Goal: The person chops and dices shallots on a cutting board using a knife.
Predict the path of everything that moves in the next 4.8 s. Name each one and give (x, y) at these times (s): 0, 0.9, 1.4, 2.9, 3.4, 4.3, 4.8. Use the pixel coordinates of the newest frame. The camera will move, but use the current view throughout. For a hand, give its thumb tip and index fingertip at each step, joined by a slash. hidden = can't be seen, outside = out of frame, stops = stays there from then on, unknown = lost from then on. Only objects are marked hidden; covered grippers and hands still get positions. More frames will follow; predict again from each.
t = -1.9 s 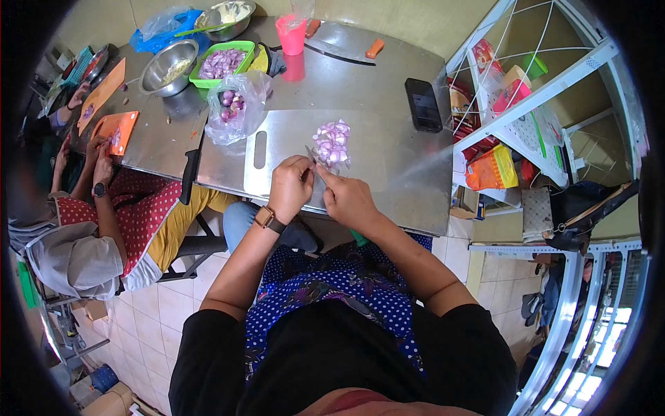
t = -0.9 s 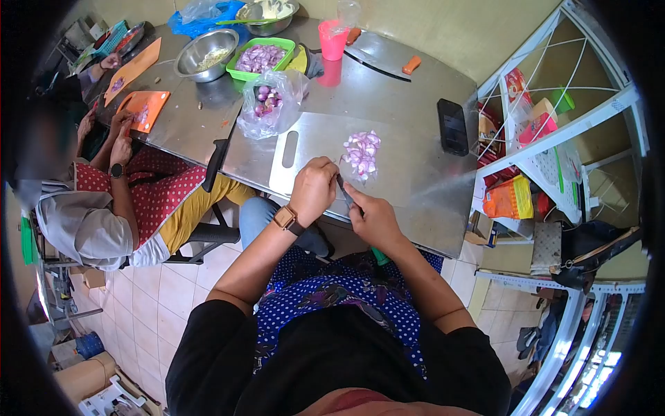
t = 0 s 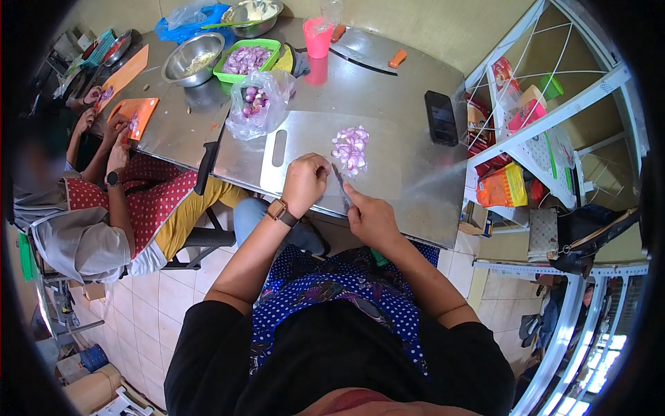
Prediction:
green-handled knife: (347, 194) (361, 175) (395, 169) (340, 191) (357, 187) (356, 184) (343, 181)
peeled shallot: (324, 171) (340, 153) hidden hidden hidden hidden hidden
left hand: (324, 170)/(326, 167) (327, 170)/(341, 153) (323, 164)/(337, 152) (234, 91)/(234, 87) (251, 118)/(248, 103) (326, 176)/(327, 171) (323, 173)/(327, 170)
right hand: (352, 209)/(345, 182) (368, 193)/(364, 174) (397, 179)/(396, 175) (347, 218)/(341, 194) (350, 209)/(348, 180) (362, 204)/(357, 180) (349, 203)/(345, 176)

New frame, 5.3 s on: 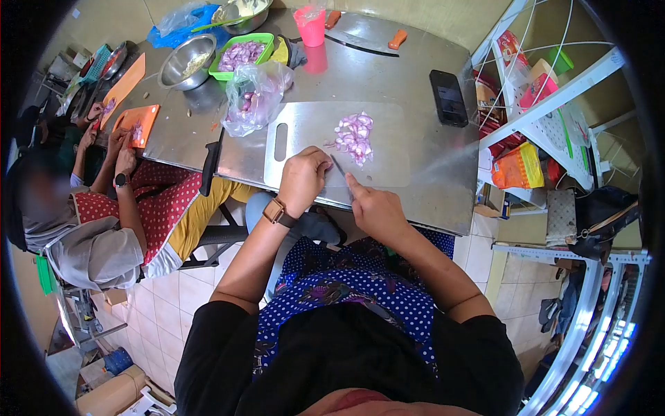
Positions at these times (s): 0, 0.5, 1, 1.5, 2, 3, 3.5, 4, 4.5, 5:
green-handled knife: (349, 181) (341, 173) (336, 168) (342, 176) (345, 188) (339, 175) (350, 169) (343, 167) (342, 166) (344, 172)
right hand: (355, 201)/(349, 173) (350, 196)/(342, 168) (343, 191)/(337, 163) (348, 196)/(340, 170) (352, 205)/(346, 177) (345, 196)/(339, 169) (357, 187)/(351, 161) (353, 192)/(347, 164) stops

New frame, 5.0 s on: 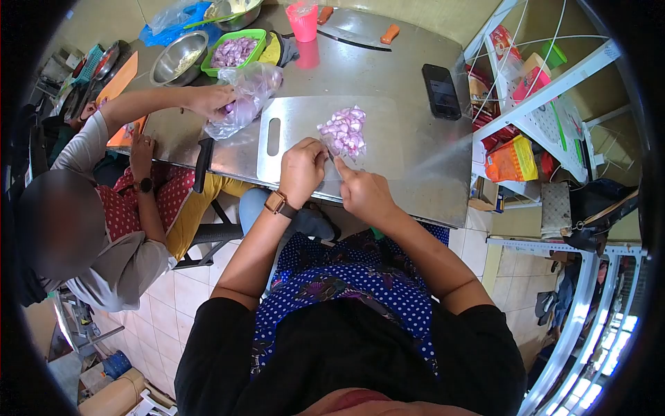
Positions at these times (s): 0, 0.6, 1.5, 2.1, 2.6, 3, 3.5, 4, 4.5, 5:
green-handled knife: (338, 165) (346, 178) (342, 169) (337, 163) (342, 165) (350, 172) (350, 176) (349, 173) (352, 175) (345, 161)
clear plastic bag of shallots: (245, 99) (245, 99) (245, 99) (245, 99) (245, 99) (245, 99) (245, 99) (245, 99) (245, 99) (235, 84)
right hand: (344, 186)/(339, 160) (352, 194)/(346, 167) (349, 190)/(344, 161) (344, 184)/(338, 158) (349, 186)/(343, 159) (358, 190)/(351, 165) (355, 195)/(350, 168) (354, 192)/(348, 164) (361, 191)/(352, 167) (352, 174)/(342, 152)

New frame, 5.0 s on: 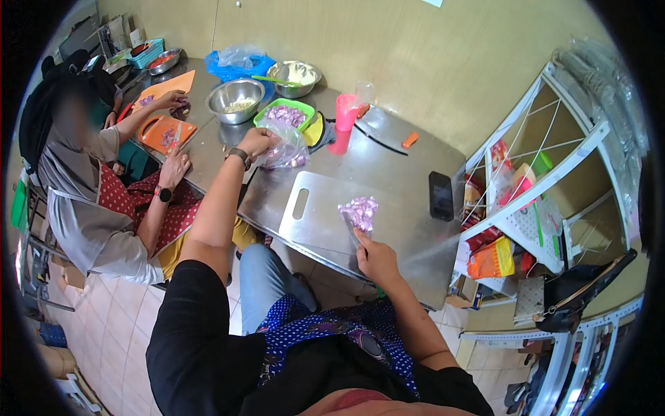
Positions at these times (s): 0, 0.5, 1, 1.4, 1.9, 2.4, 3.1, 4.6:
green-handled knife: (356, 238) (353, 245) (355, 241) (359, 238) (382, 202) (379, 208) stops
clear plastic bag of shallots: (281, 147) (278, 147) (276, 153) (268, 157) stops
left hand: (276, 138)/(276, 141) (287, 148)/(291, 145) (280, 148)/(277, 146) (247, 151)/(250, 149) (314, 223)/(321, 217) (283, 265)/(282, 259) (277, 294)/(274, 291) (280, 291)/(276, 288)
right hand: (359, 250)/(355, 230) (357, 257)/(353, 238) (361, 252)/(355, 234) (365, 249)/(359, 230) (381, 205)/(376, 197) (387, 210)/(392, 211) stops

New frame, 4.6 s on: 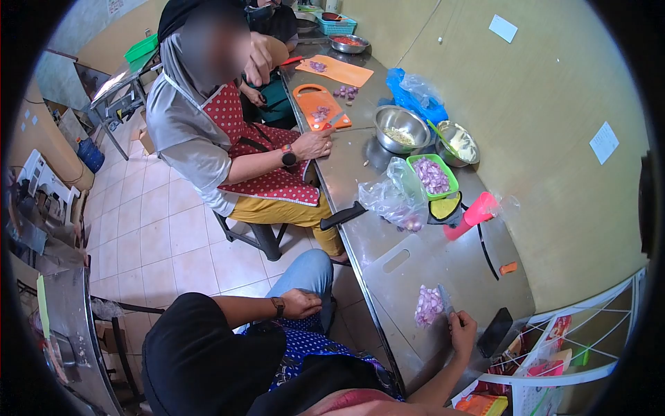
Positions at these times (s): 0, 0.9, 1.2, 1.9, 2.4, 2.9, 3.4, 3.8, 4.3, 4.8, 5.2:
green-handled knife: (449, 308) (450, 308) (450, 310) (450, 310) (450, 312) (450, 309) (449, 309) (450, 313) (442, 337) (410, 331) (412, 325)
peeled shallot: hidden hidden hidden hidden hidden hidden (382, 287) (376, 280) (401, 303) (409, 306) (410, 309)
left hand: (318, 311)/(316, 306) (319, 311)/(315, 306) (320, 312)/(316, 307) (326, 297)/(325, 295) (425, 197)/(429, 189) (427, 199)/(438, 182) (383, 294)/(391, 284) (372, 292)/(381, 286) (397, 309)/(403, 300) (406, 306)/(410, 302) (411, 308)/(413, 309)
right hand: (452, 316)/(453, 324) (453, 315)/(452, 324) (452, 315)/(452, 324) (454, 315)/(455, 321) (451, 316)/(454, 322) (452, 316)/(454, 323) (452, 317)/(454, 323) (455, 315)/(454, 322) (435, 346)/(448, 331) (400, 348)/(413, 330) (401, 345)/(415, 326)

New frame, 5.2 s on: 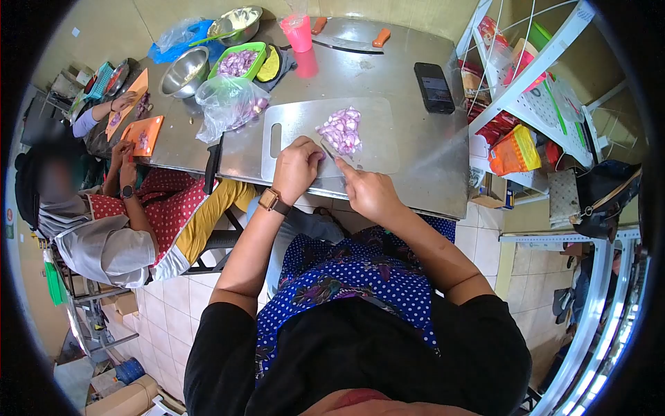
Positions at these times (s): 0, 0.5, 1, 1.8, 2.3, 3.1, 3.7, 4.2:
green-handled knife: (337, 162) (331, 160) (331, 160) (339, 173) (335, 170) (333, 167) (325, 155) (335, 162)
right hand: (351, 185)/(340, 160) (342, 182)/(332, 156) (342, 182)/(332, 157) (347, 190)/(337, 165) (346, 187)/(336, 163) (344, 184)/(333, 159) (337, 176)/(325, 150) (346, 177)/(333, 156)

